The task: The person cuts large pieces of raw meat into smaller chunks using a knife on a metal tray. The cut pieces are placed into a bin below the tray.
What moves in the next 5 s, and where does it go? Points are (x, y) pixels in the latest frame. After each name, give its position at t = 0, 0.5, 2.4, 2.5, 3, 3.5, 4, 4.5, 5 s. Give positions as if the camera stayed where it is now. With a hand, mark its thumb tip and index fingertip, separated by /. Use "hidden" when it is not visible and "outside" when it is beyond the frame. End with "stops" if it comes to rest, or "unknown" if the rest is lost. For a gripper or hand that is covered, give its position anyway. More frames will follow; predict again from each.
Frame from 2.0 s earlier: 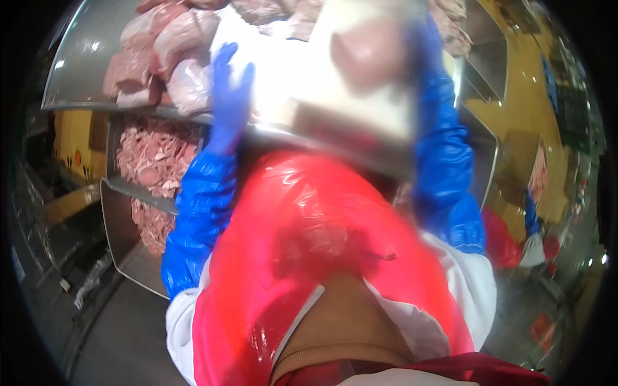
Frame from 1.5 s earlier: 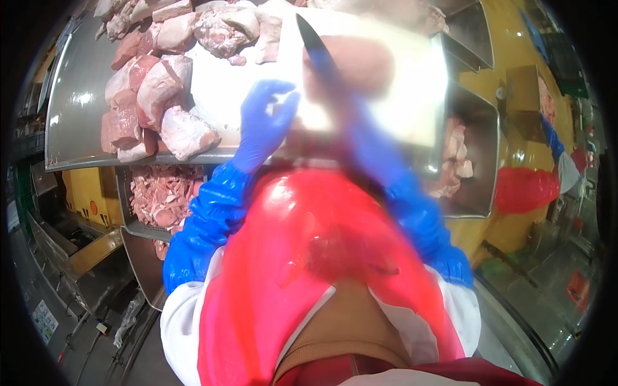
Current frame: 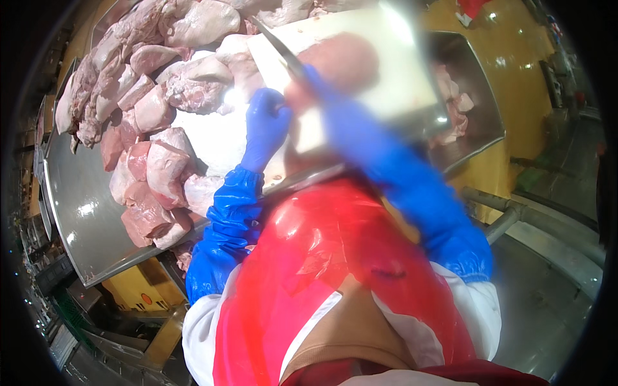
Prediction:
large butcher knife: (288, 58) (359, 125) (315, 51) (302, 49) (380, 107) (332, 67) (377, 116) (348, 93) (354, 102)
pink pork trimming: (295, 96) (277, 80) hidden hidden hidden hidden hidden hidden hidden
thick pork trimming: hidden hidden hidden hidden (331, 98) (332, 103) (299, 105) (318, 97) (307, 88)
left hand: (282, 107)/(278, 103) (269, 75)/(261, 58) (277, 117)/(270, 108) (288, 125)/(285, 119) (328, 120)/(319, 112) (323, 101)/(318, 104) (289, 106)/(279, 107) (315, 108)/(311, 103) (293, 93)/(288, 92)
right hand: (328, 118)/(314, 80) (416, 176)/(396, 140) (367, 90)/(357, 56) (360, 105)/(347, 70) (421, 128)/(412, 102) (383, 114)/(373, 79) (435, 135)/(413, 114) (391, 119)/(366, 94) (402, 131)/(378, 106)

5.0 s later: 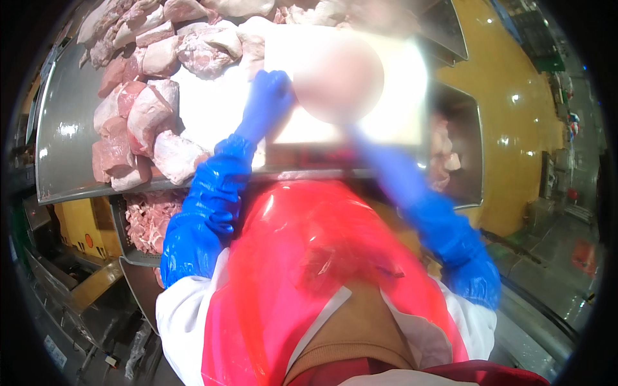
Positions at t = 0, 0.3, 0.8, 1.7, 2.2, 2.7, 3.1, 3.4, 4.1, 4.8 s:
large butcher knife: (340, 118) (391, 131) (362, 73) (388, 46) (326, 54) (384, 78) (344, 107) (307, 72) (307, 60) (306, 47)
rounded raw pork cut: (340, 79) (340, 79) (340, 79) (347, 77) (351, 69) (347, 72) (347, 71) (347, 71) (333, 77) (349, 81)
thick pork trimming: (302, 90) (298, 84) (89, 141) hidden hidden hidden hidden hidden hidden hidden
left hand: (287, 89)/(283, 86) (291, 79)/(292, 55) (78, 149)/(81, 125) (329, 85)/(316, 55) (289, 117)/(287, 105) (320, 103)/(317, 93) (303, 96)/(296, 95) (312, 120)/(308, 121) (257, 126)/(243, 103) (310, 102)/(309, 94)
right hand: (376, 161)/(360, 128) (425, 185)/(424, 153) (365, 140)/(378, 107) (378, 67)/(384, 54) (349, 118)/(351, 86) (400, 151)/(405, 116) (357, 155)/(349, 114) (331, 126)/(328, 85) (364, 39)/(379, 27) (340, 118)/(340, 84)

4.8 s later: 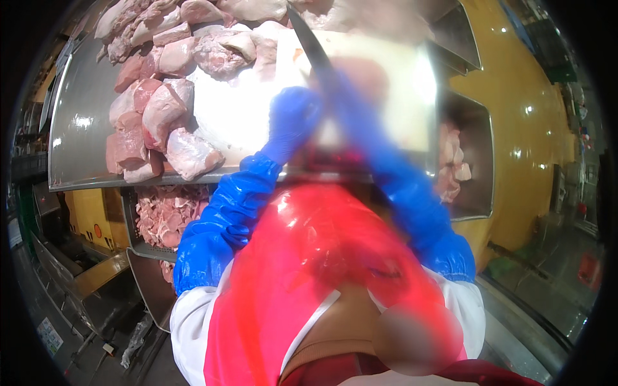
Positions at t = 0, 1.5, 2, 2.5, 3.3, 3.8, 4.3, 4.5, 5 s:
large butcher knife: (315, 52) (330, 81) (400, 46) (415, 69) (491, 152) (428, 59) (388, 60) (412, 74) (410, 58)
rounded raw pork cut: (355, 85) (355, 85) (338, 85) (185, 99) stops
large pork cut with white fat: (167, 112) (167, 112) (167, 112) (167, 112) (167, 112) (169, 104) (294, 62) (346, 90) (355, 75)
left hand: (318, 106)/(317, 99) (190, 189)/(188, 186) (312, 73)/(304, 55) (268, 73)/(265, 58) (353, 109)/(353, 94) (171, 94)/(153, 86) (256, 74)/(261, 55) (286, 86)/(283, 68) (342, 124)/(346, 92)
right hand: (347, 123)/(347, 89) (360, 135)/(361, 97) (380, 65)/(387, 57) (402, 78)/(406, 69) (481, 148)/(486, 148) (401, 98)/(419, 87) (370, 96)/(378, 86) (390, 96)/(400, 85) (395, 73)/(400, 65)

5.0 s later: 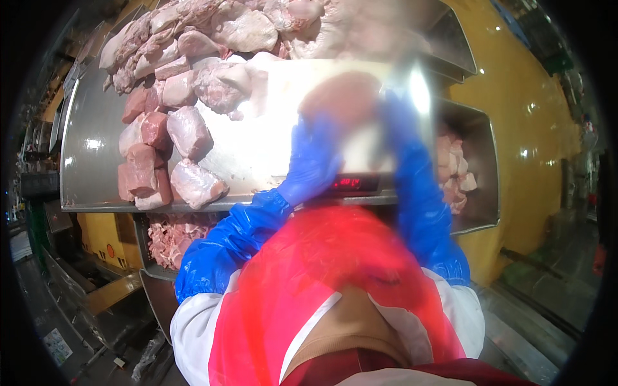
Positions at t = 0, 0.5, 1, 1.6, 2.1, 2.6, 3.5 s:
large butcher knife: (399, 77) (322, 71) (333, 165) (309, 89) (310, 105) (329, 129) (360, 173)
large pork cut with white fat: (341, 104) (335, 105) (335, 105) (335, 105) (335, 105) (339, 114) (342, 120)
thin pork strip: hidden hidden hidden (303, 119) (252, 169) hidden hidden
left hand: (335, 152)/(336, 121) (265, 119)/(265, 111) (266, 100)/(268, 93) (299, 123)/(296, 114) (241, 164)/(243, 156) (271, 153)/(252, 129) (311, 154)/(303, 139)
right hand: (385, 95)/(390, 86) (329, 129)/(336, 102) (357, 212)/(359, 173) (325, 143)/(331, 107) (321, 136)/(321, 102) (376, 72)/(381, 59) (407, 216)/(392, 189)

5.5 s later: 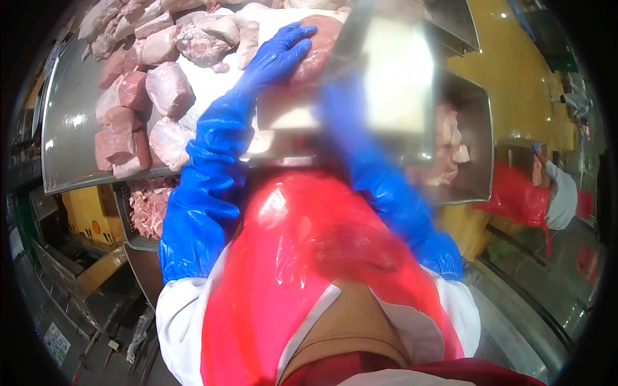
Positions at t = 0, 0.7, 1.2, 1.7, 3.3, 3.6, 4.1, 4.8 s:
large butcher knife: (346, 50) (328, 73) (366, 107) (306, 67) (402, 11) (331, 52) (350, 122) (313, 21)
large pork cut with white fat: (315, 50) (325, 48) (325, 48) (325, 48) (337, 63) (353, 64) stops
pink pork flap: hidden (301, 73) (283, 77) (295, 78) hidden hidden hidden hidden
left hand: (308, 49)/(309, 33) (313, 91)/(307, 87) (266, 86)/(254, 68) (284, 87)/(280, 81) (307, 55)/(305, 39) (284, 90)/(282, 83) (288, 92)/(286, 85) (312, 87)/(308, 84)
right hand: (331, 85)/(355, 63) (365, 111)/(347, 75) (420, 159)/(405, 116) (347, 122)/(327, 76) (378, 47)/(403, 30) (357, 119)/(363, 86) (378, 171)/(374, 137) (329, 96)/(335, 57)

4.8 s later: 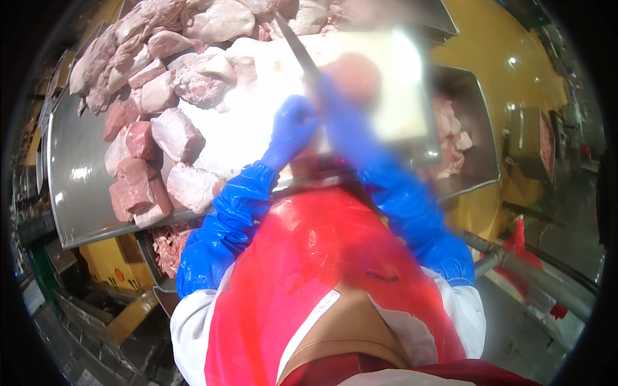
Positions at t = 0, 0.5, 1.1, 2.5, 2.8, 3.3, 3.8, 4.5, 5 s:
large butcher knife: (300, 53) (303, 72) (383, 152) (388, 125) (327, 78) (321, 83) (319, 64) (278, 48) (461, 100)
large pork cut with white fat: (348, 83) (348, 83) (348, 83) (358, 95) (362, 84) (362, 84) (362, 84) (359, 73) (358, 67)
thin pork strip: hidden (318, 113) (294, 100) hidden hidden hidden hidden hidden hidden
small pork chunk: hidden hidden hidden hidden hidden (319, 111) (226, 142) hidden hidden
left hand: (314, 117)/(310, 114) (306, 121)/(302, 119) (279, 100)/(277, 87) (328, 110)/(319, 104) (323, 109)/(317, 106) (312, 120)/(307, 114) (200, 144)/(205, 132) (212, 290)/(204, 289) (385, 98)/(391, 80)
right hand: (332, 122)/(330, 84) (361, 159)/(346, 113) (430, 199)/(414, 166) (400, 177)/(406, 136) (346, 132)/(348, 94) (348, 143)/(344, 106) (353, 118)/(345, 77) (311, 92)/(304, 47) (449, 148)/(467, 119)

